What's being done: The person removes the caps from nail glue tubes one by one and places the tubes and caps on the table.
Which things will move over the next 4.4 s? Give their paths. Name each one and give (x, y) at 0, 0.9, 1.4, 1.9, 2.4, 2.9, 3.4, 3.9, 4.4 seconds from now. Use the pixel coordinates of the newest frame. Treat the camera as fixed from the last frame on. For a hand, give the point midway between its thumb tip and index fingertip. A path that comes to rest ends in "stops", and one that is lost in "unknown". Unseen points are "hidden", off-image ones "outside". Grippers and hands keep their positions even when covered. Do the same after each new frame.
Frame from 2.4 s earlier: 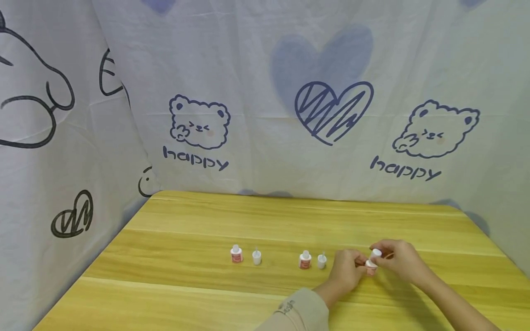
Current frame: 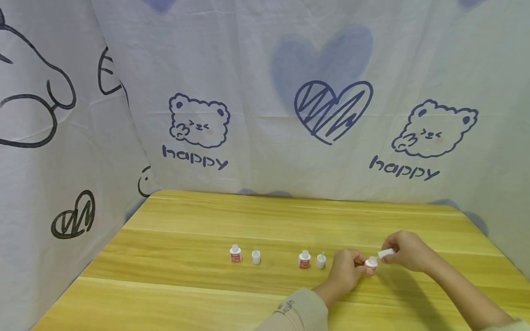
white brush cap: (386, 253) (391, 256) (398, 256) (400, 255) (403, 261) (398, 263) (390, 266) (388, 267) hidden
right hand: (375, 253) (379, 254) (384, 255) (385, 252) (389, 255) (387, 259) (380, 260) (379, 261) unknown

